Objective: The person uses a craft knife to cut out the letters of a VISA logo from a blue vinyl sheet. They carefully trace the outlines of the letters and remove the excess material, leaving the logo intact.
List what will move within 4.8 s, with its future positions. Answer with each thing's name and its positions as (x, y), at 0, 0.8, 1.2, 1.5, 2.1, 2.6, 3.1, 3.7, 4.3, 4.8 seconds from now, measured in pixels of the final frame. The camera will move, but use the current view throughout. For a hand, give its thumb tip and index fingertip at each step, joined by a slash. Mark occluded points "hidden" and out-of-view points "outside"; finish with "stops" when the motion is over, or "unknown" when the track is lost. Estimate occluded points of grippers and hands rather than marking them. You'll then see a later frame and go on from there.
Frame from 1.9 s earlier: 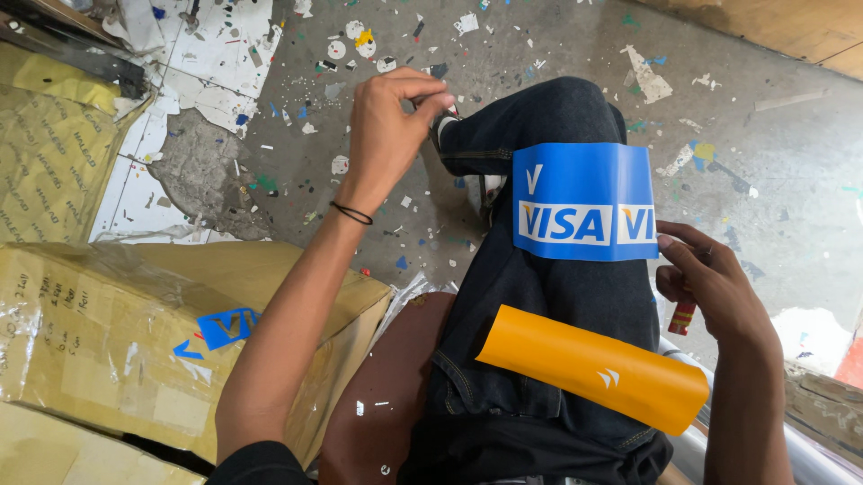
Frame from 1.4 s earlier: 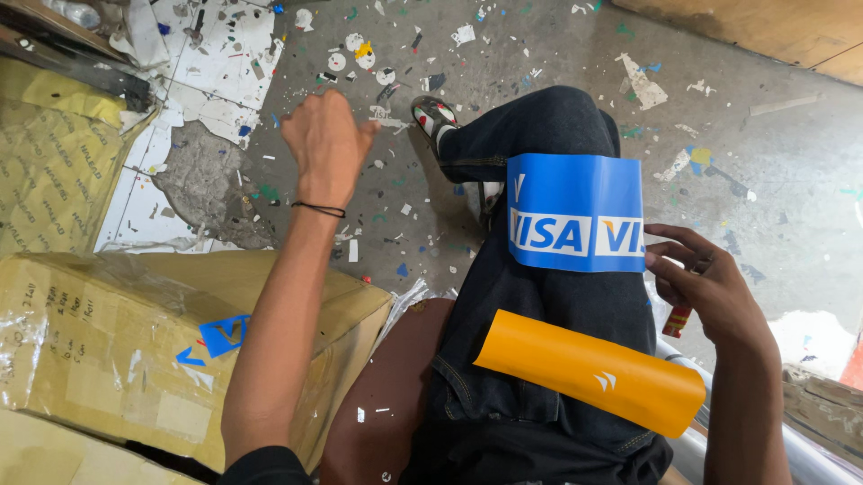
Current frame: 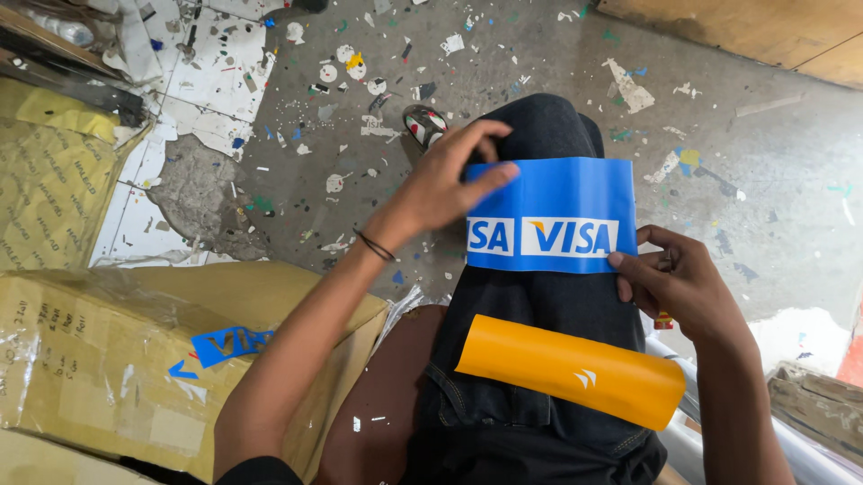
craft knife with red and yellow handle: (665, 296) (685, 281) (663, 266) (678, 255) (684, 230) (683, 228) (686, 228) (684, 225) (682, 222) (678, 221)
left hand: (515, 176)/(501, 139) (583, 239)/(602, 214) (582, 267)/(600, 232) (575, 271)/(599, 229) stops
right hand: (613, 258)/(617, 255) (658, 271)/(673, 226) (629, 262)/(621, 239) (612, 247)/(619, 237) (601, 238)/(616, 237) (599, 238)/(618, 237) (597, 241)/(614, 240) (599, 241)/(614, 242) (601, 241)/(611, 236) (604, 240)/(615, 230)

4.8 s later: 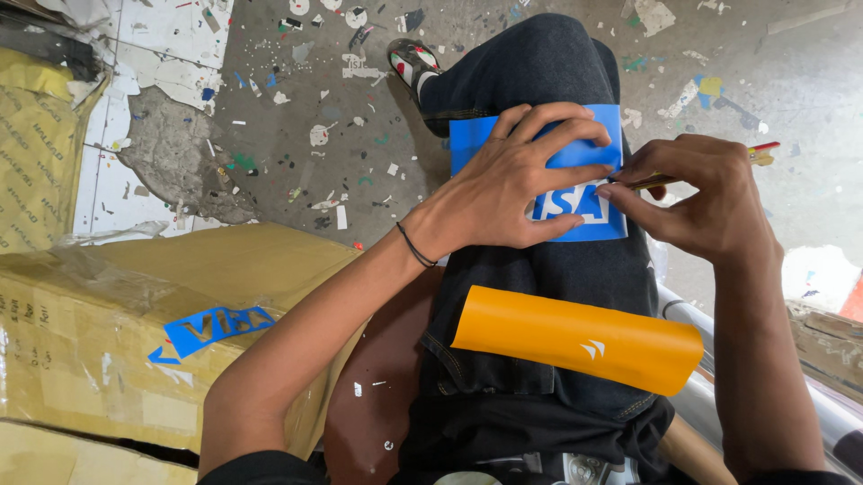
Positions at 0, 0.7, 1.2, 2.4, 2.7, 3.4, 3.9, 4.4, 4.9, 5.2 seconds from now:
craft knife with red and yellow handle: (694, 166) (702, 169) (700, 169) (705, 170) (705, 164) (697, 160) (703, 171) (708, 177) (713, 170) (718, 168)

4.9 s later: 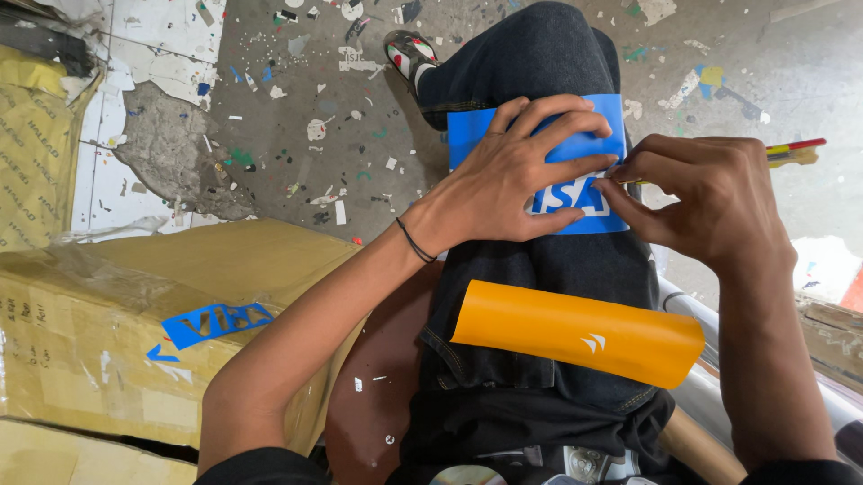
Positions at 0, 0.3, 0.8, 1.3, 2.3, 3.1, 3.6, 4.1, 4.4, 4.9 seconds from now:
craft knife with red and yellow handle: (715, 162) (720, 159) (700, 152) (706, 162) (710, 156) (715, 220) (718, 238) (718, 243) (723, 247) (716, 244)
left hand: (579, 225)/(609, 170) (578, 224)/(609, 170) (578, 225)/(604, 172) (580, 225)/(611, 170) (582, 224)/(609, 172) (592, 195)/(607, 167) (592, 188)/(609, 165) (573, 186)/(614, 161) stops
right hand: (608, 183)/(627, 183) (610, 183)/(625, 182) (608, 184)/(619, 181) (613, 185)/(628, 180) (609, 188)/(623, 179) (664, 221)/(684, 220) (663, 240)/(683, 236) stops

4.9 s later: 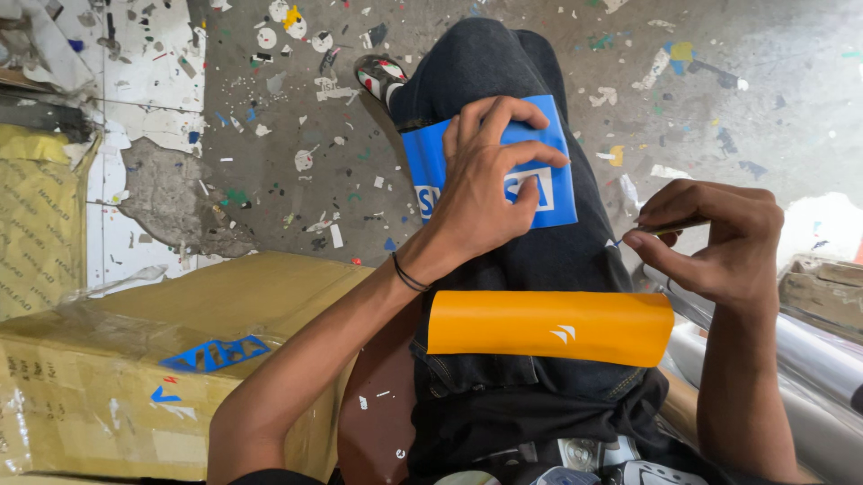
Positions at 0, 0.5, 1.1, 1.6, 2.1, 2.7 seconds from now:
blue vinyl sheet with VISA logos: (489, 171) (502, 176) (497, 161) (492, 154) (490, 166) (308, 113)
craft knife with red and yellow handle: (681, 225) (711, 206) (685, 192) (639, 227) (627, 180) (499, 51)
left hand: (531, 188)/(559, 172) (537, 179)/(553, 151) (503, 190)/(478, 78) (504, 185)/(457, 78) (494, 188)/(500, 115) (231, 197)/(217, 182)
right hand: (633, 231)/(652, 222) (663, 191)/(677, 191) (652, 179)/(649, 193) (675, 185)/(622, 197) (569, 162)/(558, 122) (405, 32)/(426, 39)

